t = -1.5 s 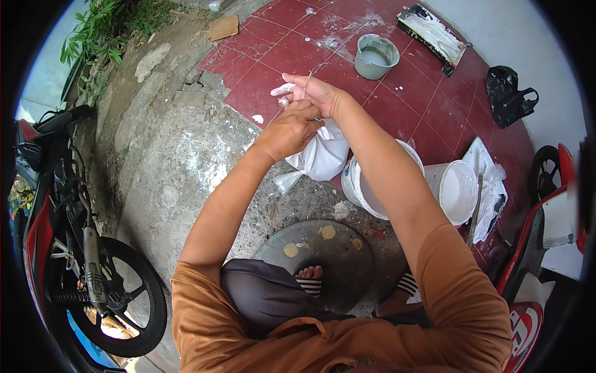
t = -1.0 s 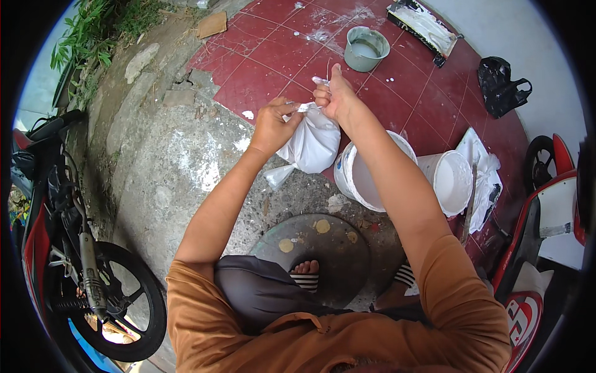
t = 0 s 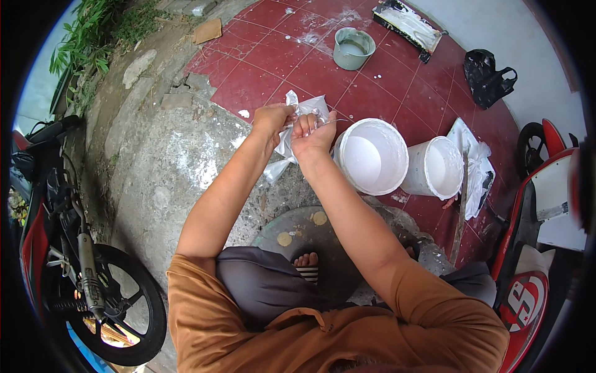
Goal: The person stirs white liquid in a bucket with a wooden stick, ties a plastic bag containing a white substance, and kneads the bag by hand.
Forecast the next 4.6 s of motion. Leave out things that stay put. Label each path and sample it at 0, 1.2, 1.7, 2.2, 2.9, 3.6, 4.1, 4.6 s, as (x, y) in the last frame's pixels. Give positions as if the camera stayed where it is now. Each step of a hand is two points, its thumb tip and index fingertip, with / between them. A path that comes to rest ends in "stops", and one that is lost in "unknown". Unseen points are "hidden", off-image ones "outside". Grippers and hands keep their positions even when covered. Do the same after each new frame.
white filled plastic bag: (300, 119) (303, 139) (304, 138) (301, 138) stops
left hand: (295, 108)/(294, 109) (295, 114)/(301, 109) (294, 119)/(302, 109) (293, 113)/(291, 105) (286, 105)/(276, 115) (281, 116)/(276, 120) (272, 106)/(275, 81) (290, 118)/(294, 111)
right hand: (336, 112)/(319, 126) (285, 74)/(275, 102) (274, 71)/(266, 101) (301, 84)/(303, 87) (318, 83)/(307, 90) (291, 112)/(296, 108) (296, 109)/(299, 105) (297, 108)/(299, 105)

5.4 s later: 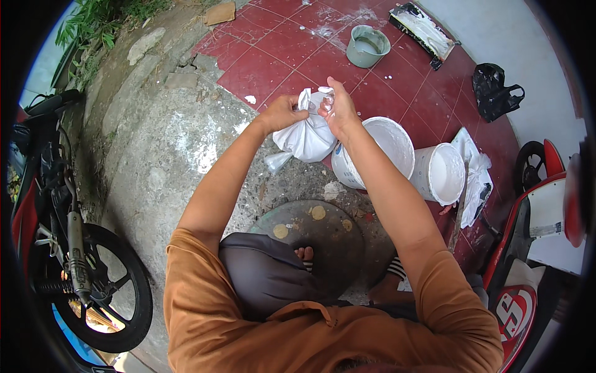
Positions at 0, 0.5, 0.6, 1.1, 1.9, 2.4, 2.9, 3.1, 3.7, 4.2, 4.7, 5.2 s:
white filled plastic bag: (305, 132) (303, 133) (305, 132) (307, 119) (308, 117) (306, 116) (303, 118) (304, 118) (303, 118) (302, 121) (302, 124) (297, 128)
left hand: (306, 115)/(310, 109) (299, 110)/(292, 103) (297, 112)/(291, 106) (296, 118)/(302, 119) (301, 125)/(306, 124) (298, 122)/(297, 122) (293, 125)/(292, 127) (297, 127)/(298, 130) (289, 127)/(276, 119) (292, 129)/(284, 117) (286, 133)/(283, 121) (278, 129)/(276, 119)
right hand: (329, 79)/(327, 90) (332, 89)/(319, 92) (332, 92)/(322, 95) (311, 127)/(312, 125) (296, 119)/(302, 116) (305, 124)/(312, 116) (301, 124)/(311, 120) (302, 126)/(311, 121) (297, 129)/(307, 123) (298, 136)/(309, 118) (307, 132)/(316, 108) (305, 129)/(315, 112)

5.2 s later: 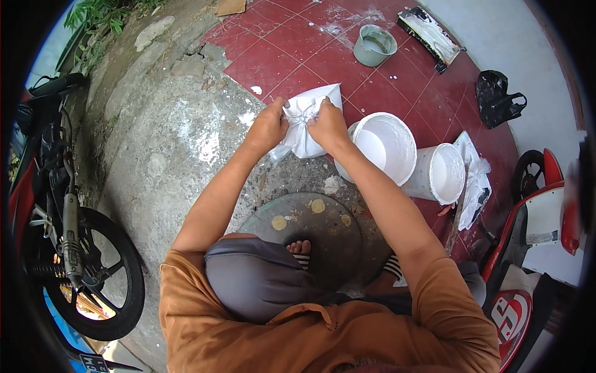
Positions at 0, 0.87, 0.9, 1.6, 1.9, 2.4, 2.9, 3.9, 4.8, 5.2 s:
white filled plastic bag: (304, 119) (306, 121) (308, 120) (309, 119) (310, 117) (309, 118) (314, 122) (370, 94) (387, 99) (384, 97)
left hand: (285, 118)/(284, 108) (284, 111)/(287, 107) (283, 113)/(286, 108) (289, 106)/(290, 103) (289, 103)/(291, 100) (282, 106)/(283, 90) (296, 121)/(292, 118) (393, 68)/(391, 67) (395, 83)/(395, 77) (386, 84)/(380, 77)
right hand: (312, 121)/(322, 105) (315, 127)/(322, 122) (316, 127)/(323, 121) (306, 131)/(313, 128) (304, 133)/(308, 132) (305, 128)/(312, 128) (303, 153)/(309, 154) (315, 197)/(320, 199) (324, 205)/(328, 208) (363, 232)/(366, 225)

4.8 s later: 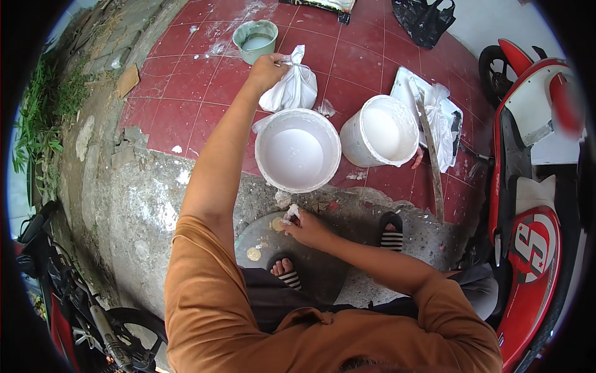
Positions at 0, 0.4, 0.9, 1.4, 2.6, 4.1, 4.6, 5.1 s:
wooden stirring stick: (432, 151) (432, 151) (432, 151) (432, 151) (437, 126) (250, 191) stops
left hand: (288, 68)/(286, 61) (278, 76)/(273, 71) (265, 108)/(257, 98) (303, 73)/(297, 67) (442, 161)/(434, 150) (218, 261)/(216, 262) (216, 263)/(210, 261) (223, 265)/(210, 256)
right hand: (280, 224)/(288, 223) (315, 241)/(319, 230) (349, 183)/(340, 164) (435, 93)/(429, 83) (480, 97)/(477, 85) (302, 173)/(286, 130) (295, 177)/(279, 137) (295, 179)/(283, 138)

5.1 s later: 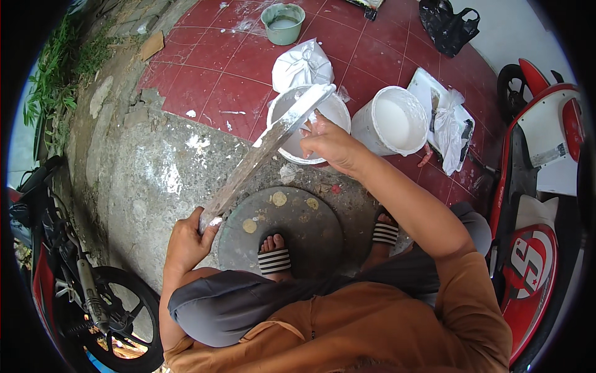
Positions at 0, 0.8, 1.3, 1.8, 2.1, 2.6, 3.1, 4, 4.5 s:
wooden stirring stick: (258, 157) (248, 151) (256, 159) (250, 152) (238, 157) (225, 171) (229, 172) stops
left hand: (216, 224)/(205, 215) (210, 219)/(197, 209) (218, 224)/(205, 213) (219, 215)/(206, 207) (216, 211)/(203, 202) (209, 211)/(197, 199) (213, 211)/(200, 192) (219, 205)/(208, 190) (220, 207)/(209, 192)
right hand: (301, 146)/(295, 110) (322, 150)/(320, 117) (319, 137)/(322, 121) (322, 140)/(331, 133) (339, 149)/(343, 142) (347, 139)/(347, 134) (329, 106)/(296, 102) (340, 125)/(320, 126) (330, 146)/(323, 144)

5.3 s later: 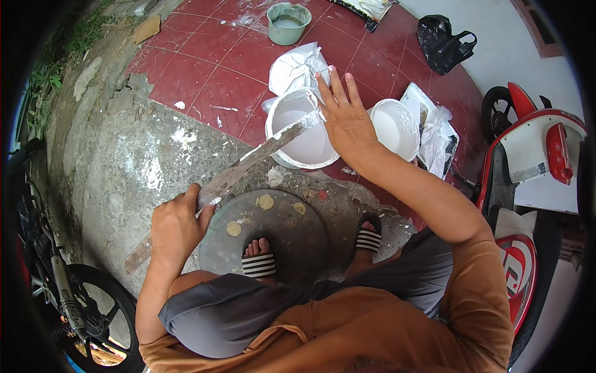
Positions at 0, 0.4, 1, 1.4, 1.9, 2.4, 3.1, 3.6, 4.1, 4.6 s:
wooden stirring stick: (223, 180) (213, 174) (220, 171) (217, 174) (239, 169) (193, 152) (211, 110) (218, 118) (207, 112) (207, 112)
left hand: (208, 208)/(195, 190) (202, 201)/(187, 189) (203, 203)/(188, 183) (203, 203)/(191, 182) (219, 201)/(208, 182) (214, 161)/(205, 145) (236, 120)/(226, 104) (243, 125)/(245, 97) (324, 112)/(315, 118) (300, 105)/(315, 109)
right hand: (328, 115)/(323, 96) (343, 142)/(335, 125) (315, 140)/(313, 131) (346, 149)/(342, 145) (381, 137)/(377, 127) (386, 102)/(377, 84) (391, 131)/(386, 124) (374, 128)/(370, 132) (382, 118)/(378, 121) (302, 117)/(303, 120)

